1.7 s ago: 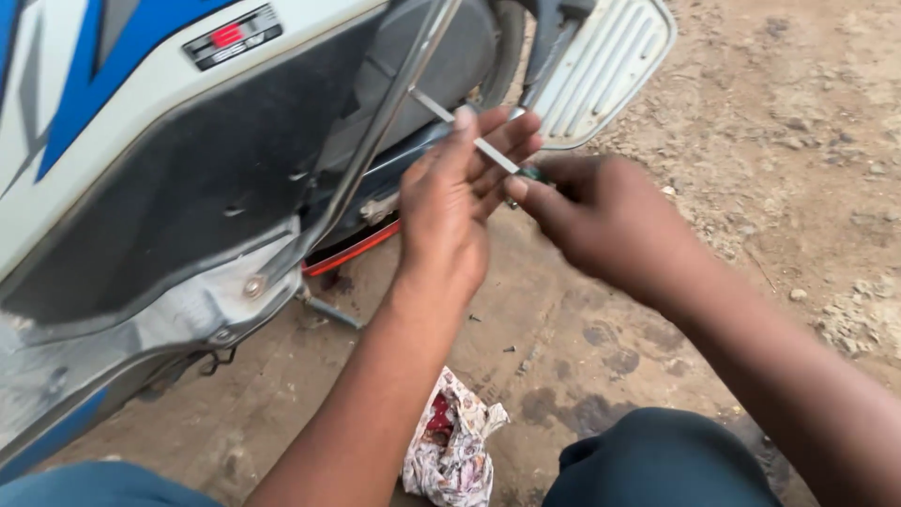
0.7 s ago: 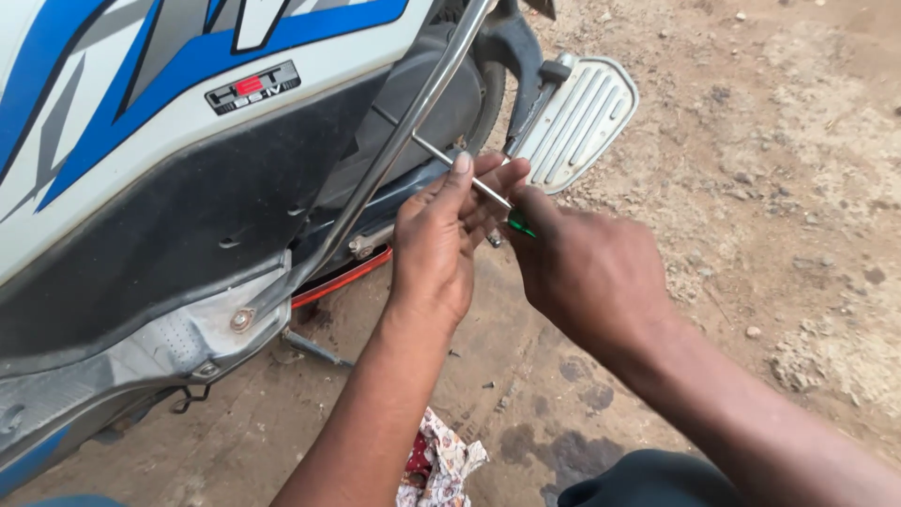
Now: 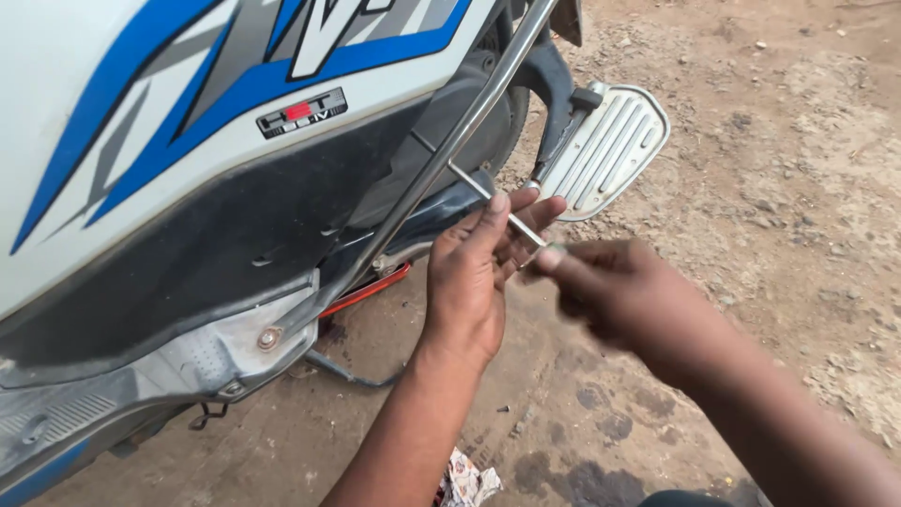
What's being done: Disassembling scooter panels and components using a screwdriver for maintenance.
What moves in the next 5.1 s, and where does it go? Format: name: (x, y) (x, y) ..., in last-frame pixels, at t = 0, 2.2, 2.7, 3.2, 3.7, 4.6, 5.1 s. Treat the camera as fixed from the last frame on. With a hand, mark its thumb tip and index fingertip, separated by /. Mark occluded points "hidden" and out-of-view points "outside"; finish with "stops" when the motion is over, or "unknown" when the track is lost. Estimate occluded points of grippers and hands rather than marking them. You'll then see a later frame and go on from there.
green-handled screwdriver: (522, 228) (540, 235) (535, 235) (539, 231) (537, 225) (536, 219) (549, 226)
left hand: (502, 197)/(534, 194) (510, 203)/(541, 199) (516, 200)/(549, 193) (516, 194)/(543, 193) (501, 181)/(535, 175) stops
right hand: (553, 256)/(561, 247) (596, 295)/(576, 272) (604, 288)/(565, 277) (591, 301)/(584, 245) (594, 290)/(600, 244) (611, 283)/(599, 251) (596, 289)/(603, 258)

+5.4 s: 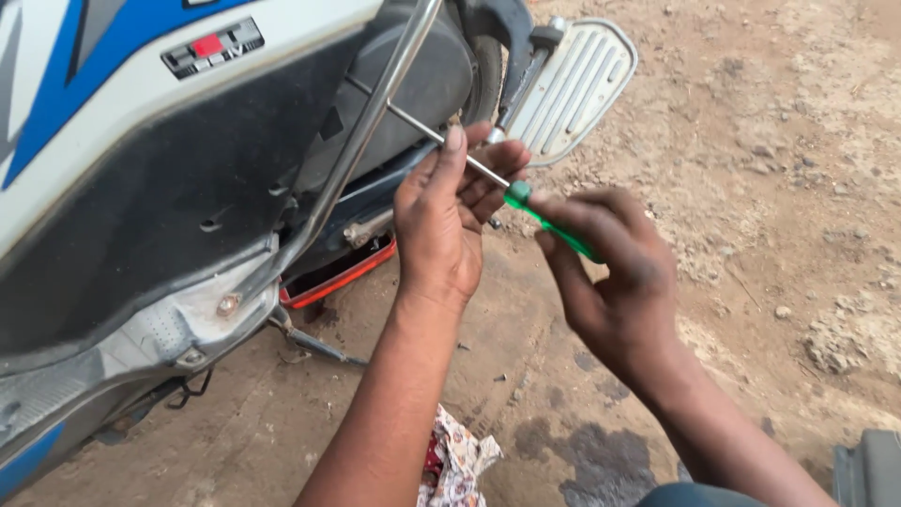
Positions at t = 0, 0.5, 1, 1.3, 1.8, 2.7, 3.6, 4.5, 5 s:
green-handled screwdriver: (483, 170) (502, 153) (506, 155) (505, 158) (515, 182) (607, 194) (594, 198) (600, 211) (588, 219)
left hand: (450, 135)/(486, 125) (421, 139)/(371, 106) (428, 114)/(356, 61) (438, 116)/(358, 55) (435, 113)/(366, 35) (426, 80)/(338, 61) (426, 86)/(347, 64) (455, 307)/(435, 288) (330, 159)/(342, 150)
right hand: (548, 233)/(541, 206) (562, 218)/(561, 173) (558, 217)/(558, 161) (558, 222)/(550, 177) (561, 249)/(560, 204) (651, 271)/(666, 232) (639, 273)/(651, 235) (638, 272)/(648, 241) (629, 277)/(637, 246)

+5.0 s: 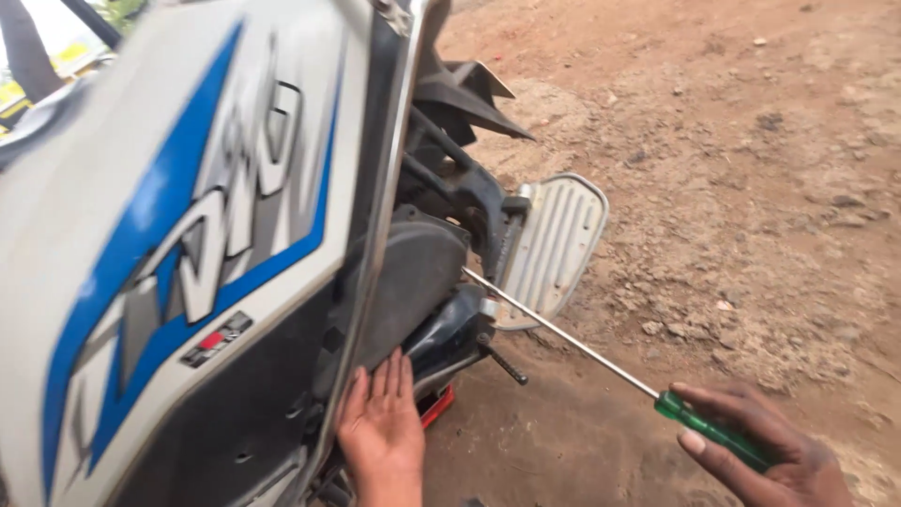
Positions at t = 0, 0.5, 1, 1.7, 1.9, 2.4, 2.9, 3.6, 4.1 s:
green-handled screwdriver: (619, 372) (554, 435) (532, 421) (542, 393) (545, 369) (511, 383) (519, 367) (516, 359) (521, 367)
left hand: (353, 372)/(366, 355) (413, 409)/(433, 394) (425, 350)/(433, 345) (428, 326)/(435, 324) (427, 323)/(436, 319) (470, 344)/(493, 344) (493, 337)/(519, 337) stops
right hand: (686, 440)/(686, 395) (614, 467)/(607, 444) (575, 472)/(549, 444) (578, 441)/(560, 413) (567, 396)/(555, 379) (538, 411)/(549, 411) (549, 390)/(578, 396) (555, 388)/(564, 402) (569, 418)/(562, 379)

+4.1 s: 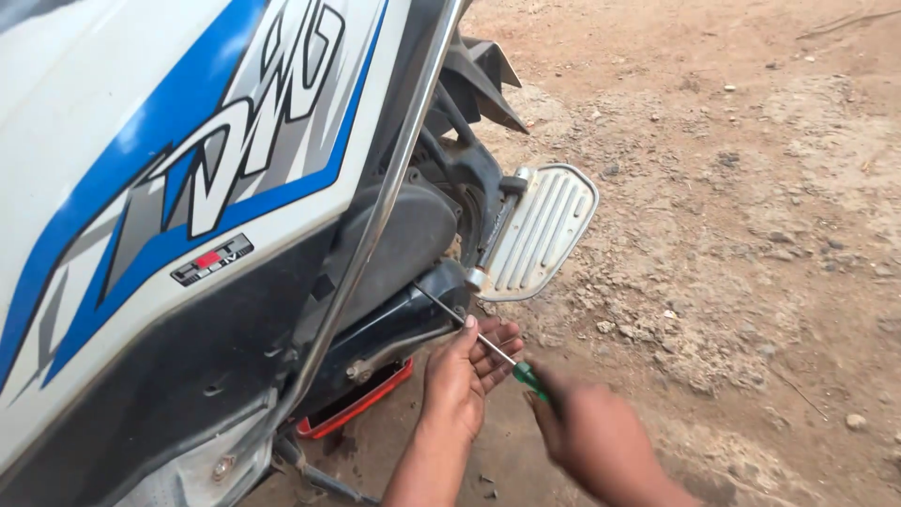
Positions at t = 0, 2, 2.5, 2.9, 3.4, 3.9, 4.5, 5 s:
left hand: (471, 318)/(494, 320) (478, 330)/(499, 329) (476, 330)/(497, 330) (477, 329)/(497, 328) (478, 327)/(496, 324) (479, 327)/(498, 322) (478, 324)/(499, 323) (416, 302)/(409, 295)
right hand: (535, 400)/(532, 365) (549, 395)/(515, 409) (528, 403)/(526, 384) (535, 400)/(532, 366) (548, 392)/(547, 369) (548, 391)/(542, 369) (568, 399)/(549, 399) (544, 407)/(544, 371)

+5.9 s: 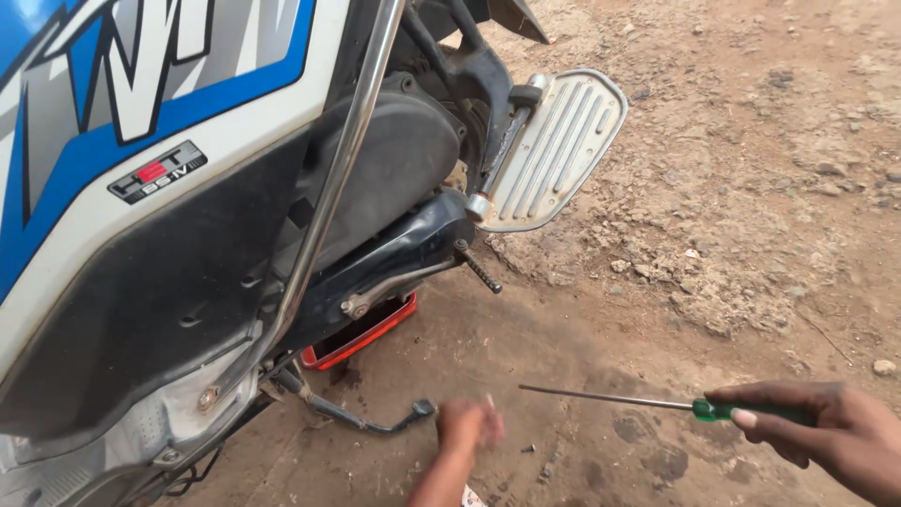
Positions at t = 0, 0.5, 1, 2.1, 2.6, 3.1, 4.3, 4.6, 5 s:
green-handled screwdriver: (664, 404) (543, 360) (487, 353) (461, 343) (467, 340) (468, 346) (402, 331) (407, 327) (414, 333)
small dark screw: (489, 363) (516, 421) stops
left hand: (485, 406)/(488, 408) (402, 318)/(425, 303) (347, 275)/(351, 255) (357, 275)/(358, 274) (371, 266)/(369, 263) (362, 269)/(363, 269) (367, 257)/(375, 257) (388, 284)/(409, 278) (396, 293)/(418, 296)
right hand: (742, 421)/(728, 405) (622, 405)/(604, 371) (550, 397)/(517, 367) (489, 375)/(468, 359) (496, 374)/(476, 354) (493, 367)/(473, 365) (429, 341)/(405, 352) (424, 344)/(414, 350) (432, 358)/(431, 349)

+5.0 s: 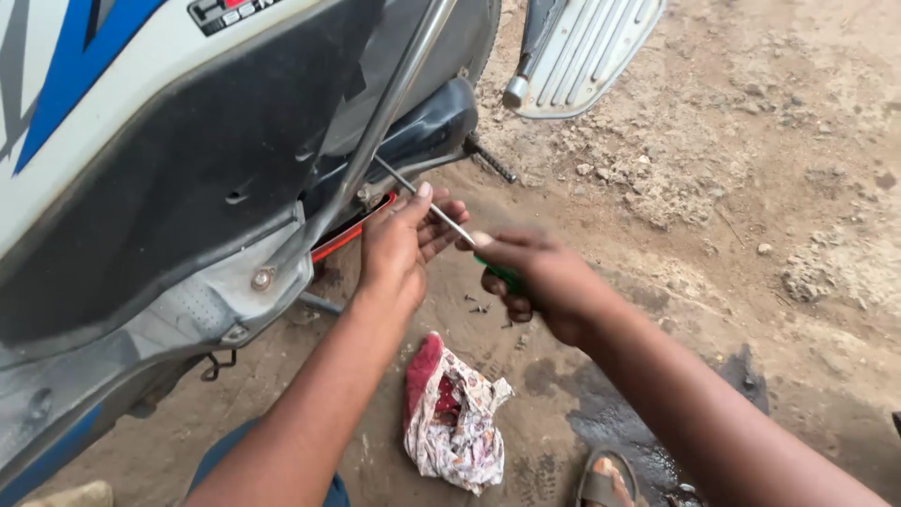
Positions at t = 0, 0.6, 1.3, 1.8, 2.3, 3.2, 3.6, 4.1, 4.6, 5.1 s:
green-handled screwdriver: (456, 228) (456, 221) (436, 247) (447, 237) (450, 232) (462, 233) (466, 230) (460, 227) (462, 238) (457, 239)
left hand: (425, 191)/(443, 196) (418, 185)/(445, 192) (402, 185)/(430, 188) (418, 190)/(441, 194) (419, 187)/(444, 196) (430, 195)/(454, 202) (429, 191)/(454, 197) (420, 190)/(441, 193) (426, 189)/(443, 192) (424, 183)/(441, 190)
right hand: (481, 251)/(470, 246) (475, 251)/(482, 238) (484, 252)/(451, 267) (486, 254)/(481, 255) (480, 264)/(475, 260) (492, 282)/(493, 261) (523, 264)/(489, 271) (511, 271)/(496, 265) (513, 280)/(516, 269) (523, 275)/(513, 272)

